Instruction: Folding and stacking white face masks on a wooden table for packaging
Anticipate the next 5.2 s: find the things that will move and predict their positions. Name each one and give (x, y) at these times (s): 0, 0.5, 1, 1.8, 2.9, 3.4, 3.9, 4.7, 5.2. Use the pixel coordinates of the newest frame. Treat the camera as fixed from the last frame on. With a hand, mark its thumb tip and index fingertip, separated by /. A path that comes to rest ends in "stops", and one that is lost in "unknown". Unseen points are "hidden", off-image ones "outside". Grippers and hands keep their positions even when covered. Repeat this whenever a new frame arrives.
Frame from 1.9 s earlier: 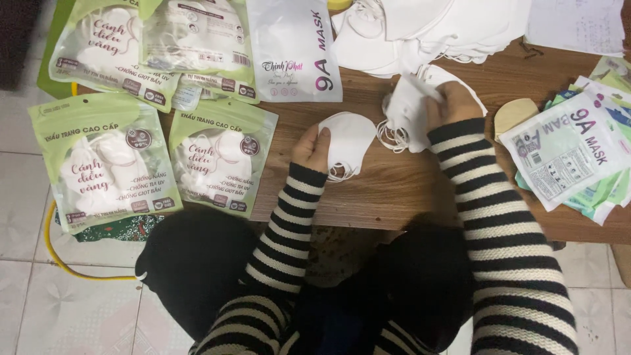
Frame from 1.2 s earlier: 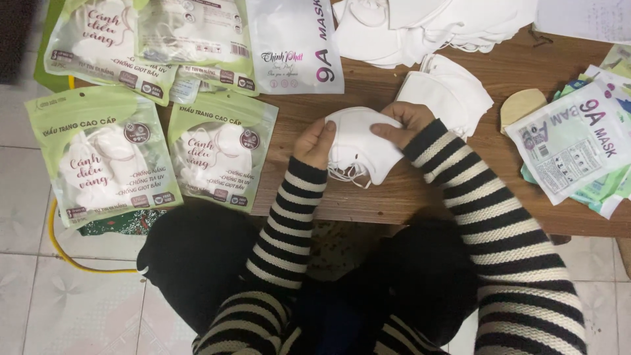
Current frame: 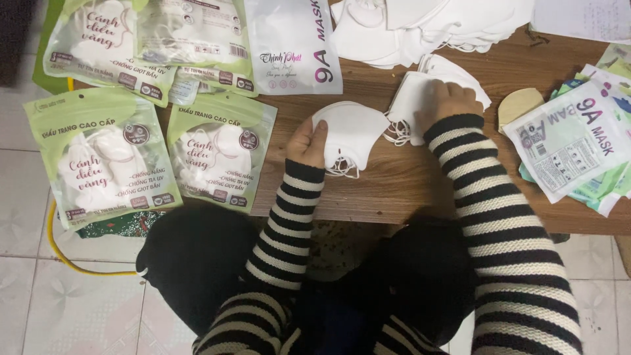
stack of white face masks: (349, 133) (352, 136) (348, 136) (352, 146) (358, 146) (357, 146) (356, 145) (353, 144) (347, 147)
white face mask: (414, 103) (415, 102) (408, 89) (365, 150) hidden hidden hidden hidden hidden
white face mask: hidden hidden hidden (417, 98) (417, 98) (417, 98) (410, 104) (404, 108) (388, 139)
left hand: (320, 121)/(324, 111) (326, 121)/(330, 114) (322, 120)/(327, 114) (335, 123)/(342, 118) (334, 127)/(338, 119) (333, 128)/(337, 122) (332, 128)/(337, 122) (332, 129)/(339, 122) (334, 125)/(339, 119)
right hand: (418, 112)/(435, 85) (429, 115)/(436, 77) (431, 84)/(436, 81) (369, 130)/(373, 123) (396, 103)/(401, 95) (420, 116)/(436, 82) (429, 102)/(429, 88) (413, 85)/(417, 85) (382, 109)/(386, 107)

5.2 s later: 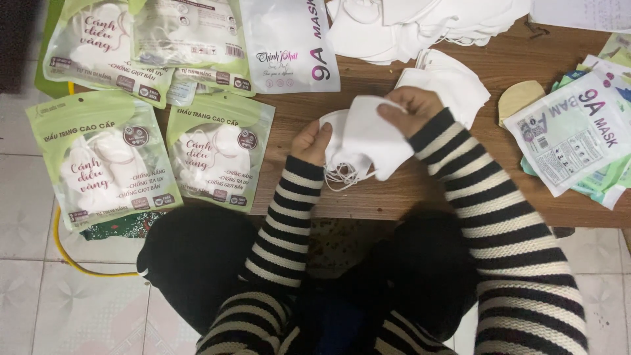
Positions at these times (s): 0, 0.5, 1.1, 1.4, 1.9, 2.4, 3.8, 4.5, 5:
stack of white face masks: (344, 144) (354, 147) (358, 144) (359, 145) (359, 145) (358, 145) (350, 149) (356, 146) (359, 148)
white face mask: (377, 134) (366, 150) hidden hidden hidden hidden hidden hidden hidden
white face mask: hidden (421, 92) (421, 92) (421, 92) (414, 98) (412, 98) (370, 137) (365, 145) hidden
right hand: (377, 105)/(382, 104) (359, 124)/(363, 122) (383, 102)/(386, 96) (411, 111)/(429, 78) (415, 113)/(431, 76) (423, 112)/(429, 71) (376, 107)/(379, 101) (364, 119)/(369, 118) (361, 123)/(367, 122)

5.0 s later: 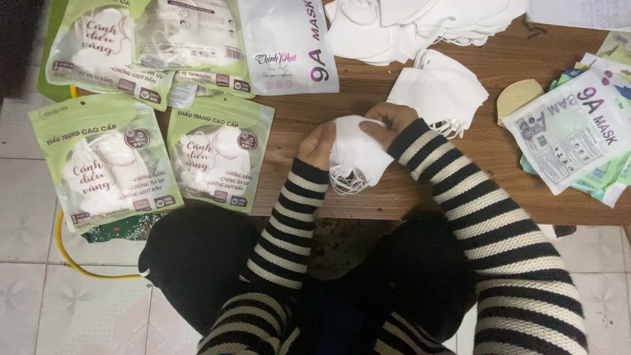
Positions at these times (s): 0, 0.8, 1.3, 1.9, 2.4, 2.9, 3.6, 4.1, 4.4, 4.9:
white face mask: (419, 94) (419, 94) (413, 97) (401, 91) (363, 147) hidden hidden hidden hidden hidden
white face mask: hidden hidden hidden hidden (417, 92) (417, 92) (417, 92) (403, 91) (386, 106) (362, 140)
left hand: (333, 127)/(341, 120) (333, 132)/(340, 124) (334, 135)/(341, 125) (333, 128)/(337, 123) (335, 125)/(340, 129) (335, 129)/(338, 130) (331, 130)/(333, 128) (327, 124)/(331, 116) (322, 124)/(328, 117) (331, 124)/(339, 118)
right hand: (360, 124)/(366, 123) (413, 115)/(427, 80) (419, 117)/(434, 71) (415, 81)/(418, 82) (362, 129)/(367, 125) (383, 110)/(384, 101) (420, 107)/(439, 70) (432, 77)/(431, 76) (413, 85)/(418, 77) (370, 114)/(372, 110)

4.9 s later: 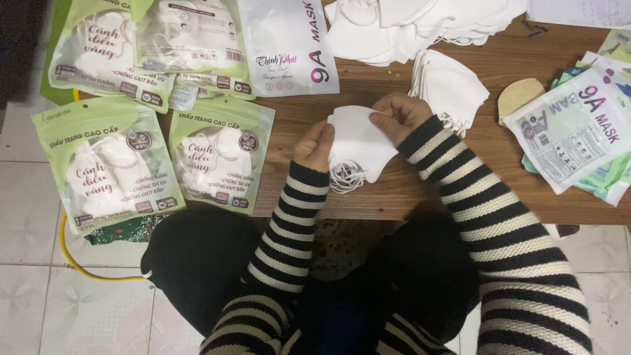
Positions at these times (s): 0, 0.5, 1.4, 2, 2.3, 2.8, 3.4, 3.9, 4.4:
pile of folded white masks: (451, 89) (451, 89) (434, 86) (428, 95) stops
right hand: (370, 115)/(372, 111) (364, 121)/(367, 117) (414, 101)/(420, 92) (418, 108)/(445, 76) (419, 108)/(443, 78) (418, 108)/(442, 82) (422, 107)/(439, 77) (433, 102)/(442, 82) (448, 95)/(444, 85)

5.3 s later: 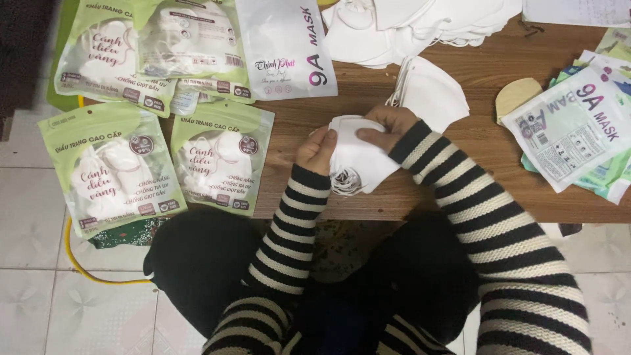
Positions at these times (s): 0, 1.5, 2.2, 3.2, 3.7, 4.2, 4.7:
right hand: (357, 132)/(363, 130) (397, 124)/(404, 117) (425, 105)/(453, 76) stops

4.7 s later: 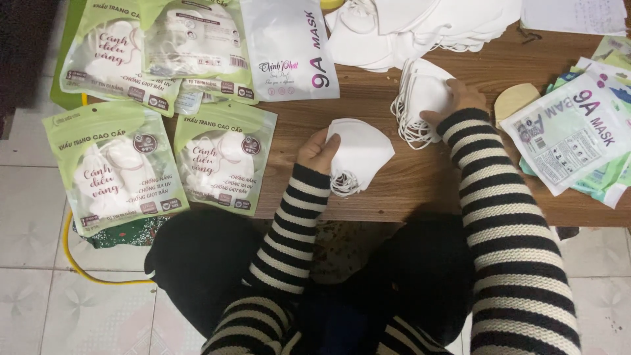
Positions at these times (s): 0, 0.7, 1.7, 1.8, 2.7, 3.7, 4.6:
white face mask: (432, 93) (431, 86) (358, 149) (357, 149) hidden hidden hidden
right hand: (426, 112)/(450, 83) (439, 89)/(452, 79) (353, 145)/(363, 134) (352, 145)/(362, 133) (427, 106)/(453, 82) (427, 107)/(453, 85) (433, 109)/(447, 97)

